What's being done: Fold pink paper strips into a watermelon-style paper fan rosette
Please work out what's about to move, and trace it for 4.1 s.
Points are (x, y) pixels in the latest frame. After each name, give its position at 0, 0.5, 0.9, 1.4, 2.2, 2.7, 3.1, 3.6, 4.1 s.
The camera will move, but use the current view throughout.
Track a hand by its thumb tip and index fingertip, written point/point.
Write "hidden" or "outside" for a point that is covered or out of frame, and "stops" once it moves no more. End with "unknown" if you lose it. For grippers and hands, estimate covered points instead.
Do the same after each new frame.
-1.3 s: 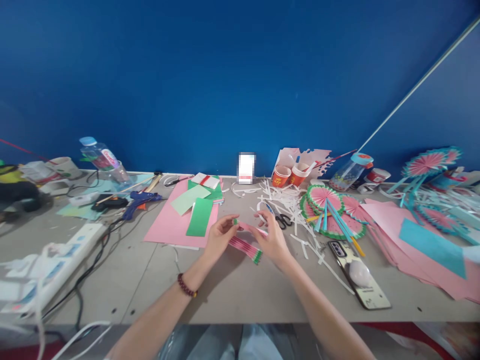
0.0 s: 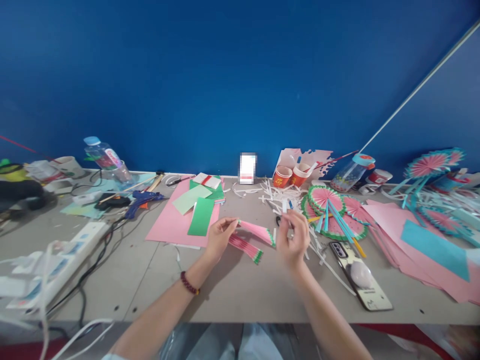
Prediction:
pleated pink paper strip with green ends: (255, 231) (246, 225) (247, 224) (245, 217) (248, 224) (247, 231) (246, 231) (249, 226) (248, 228)
thin roll of double-sided tape: (290, 208) (258, 221) (260, 223) (267, 228) (260, 231) (254, 240) (253, 240) (255, 236) (255, 237)
right hand: (285, 224)/(281, 217) (255, 232)/(244, 226) (258, 228)/(253, 228) (262, 225)/(259, 228) (248, 231)/(249, 234) stops

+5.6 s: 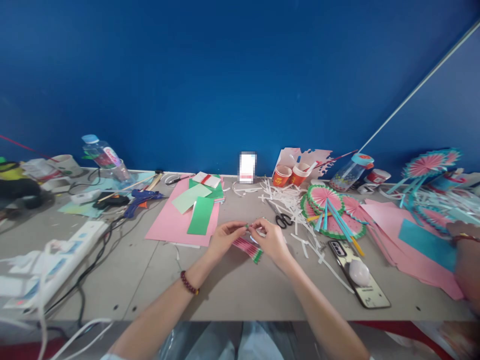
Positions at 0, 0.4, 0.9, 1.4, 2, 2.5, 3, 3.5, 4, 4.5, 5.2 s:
left hand: (247, 229)/(246, 225) (242, 224)/(242, 223) (240, 222)/(239, 220) (241, 223)/(241, 222) (241, 223)/(241, 222) (241, 222)/(240, 221) (240, 223)/(241, 221) (247, 234)/(245, 215) (242, 225)/(246, 226) (240, 221)/(242, 222) (240, 223)/(243, 223)

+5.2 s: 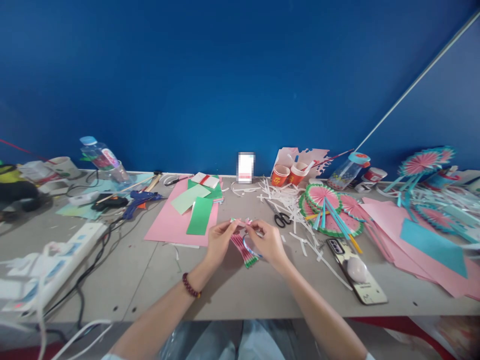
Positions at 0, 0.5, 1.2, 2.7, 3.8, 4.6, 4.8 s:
pleated pink paper strip with green ends: (242, 223) (242, 222) (242, 220) (238, 221) (238, 222) (234, 219) (233, 219)

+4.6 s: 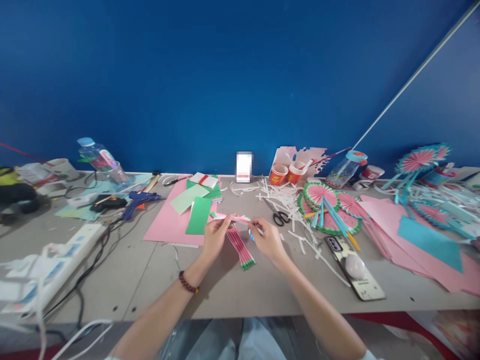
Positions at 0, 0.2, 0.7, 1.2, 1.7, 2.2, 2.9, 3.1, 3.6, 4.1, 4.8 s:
pleated pink paper strip with green ends: (233, 218) (231, 218) (232, 218) (231, 218) (230, 221) (228, 220) (228, 221) (227, 221) (226, 220) (225, 219) (224, 227)
thin roll of double-sided tape: (253, 234) (254, 234) (253, 232) (253, 232) (253, 233) (254, 232) (256, 231) (256, 230) (257, 228) (255, 226) (251, 221)
left hand: (233, 215)/(237, 217) (234, 216)/(237, 219) (235, 217)/(238, 220) (234, 218)/(238, 219) (242, 223)/(239, 218) (238, 221)/(237, 219) (235, 221)/(234, 219) (235, 221)/(233, 218) (235, 219)/(233, 217) (242, 226)/(241, 220) (245, 229)/(242, 224)
right hand: (252, 225)/(249, 228) (252, 225)/(249, 229) (253, 226)/(249, 229) (252, 227)/(249, 230) (251, 227)/(246, 229) (252, 227)/(247, 227) (254, 227)/(251, 222) (255, 228)/(251, 222) (254, 226)/(251, 216) (251, 228)/(246, 222) (250, 230)/(244, 220)

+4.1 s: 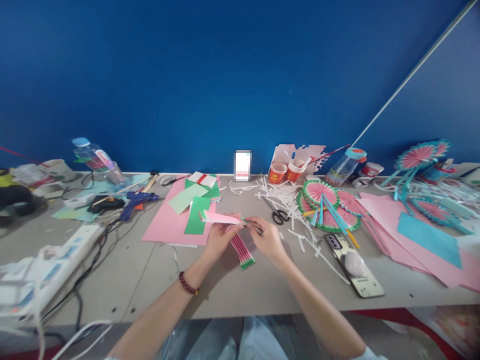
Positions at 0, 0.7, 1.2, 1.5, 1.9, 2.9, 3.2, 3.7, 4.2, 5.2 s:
pleated pink paper strip with green ends: (223, 219) (223, 227) (218, 225) (218, 228) (221, 242) (222, 248) (224, 235) (223, 225) (226, 212) (233, 222)
thin roll of double-sided tape: (253, 225) (250, 220) (249, 224) (248, 219) (248, 220) (247, 219) (265, 205) (262, 212) stops
left hand: (241, 226)/(240, 219) (243, 228)/(241, 224) (240, 224)/(237, 223) (241, 227)/(241, 225) (241, 230)/(244, 228) (241, 238)/(246, 234) (251, 237)/(252, 235) (244, 227)/(242, 223) (238, 215)/(237, 211) (228, 213)/(232, 218)
right hand: (250, 227)/(245, 221) (249, 229)/(243, 219) (247, 228)/(242, 229) (248, 228)/(244, 229) (250, 230)/(245, 232) (253, 225)/(250, 226) (270, 211)/(266, 211) (256, 216)/(254, 212) (246, 217)/(249, 218) (239, 228)/(243, 236)

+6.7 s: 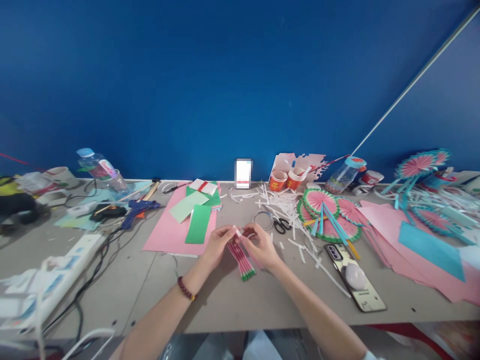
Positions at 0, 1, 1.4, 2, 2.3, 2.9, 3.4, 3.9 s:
pleated pink paper strip with green ends: (241, 240) (242, 239) (243, 240) (243, 240) (250, 249) (245, 241) (244, 242) (254, 256)
left hand: (236, 229)/(239, 233) (242, 238)/(239, 235) (244, 240)/(240, 237) (243, 241)/(239, 237) (244, 244)/(240, 240) (245, 242)/(240, 238) (240, 237)/(240, 233) (238, 232)/(238, 225)
right hand: (242, 237)/(242, 232) (247, 239)/(239, 236) (246, 239)/(242, 239) (246, 240)/(243, 239) (245, 239)/(245, 242) (248, 238)/(247, 242) (245, 236)/(245, 236) (242, 239)/(244, 242)

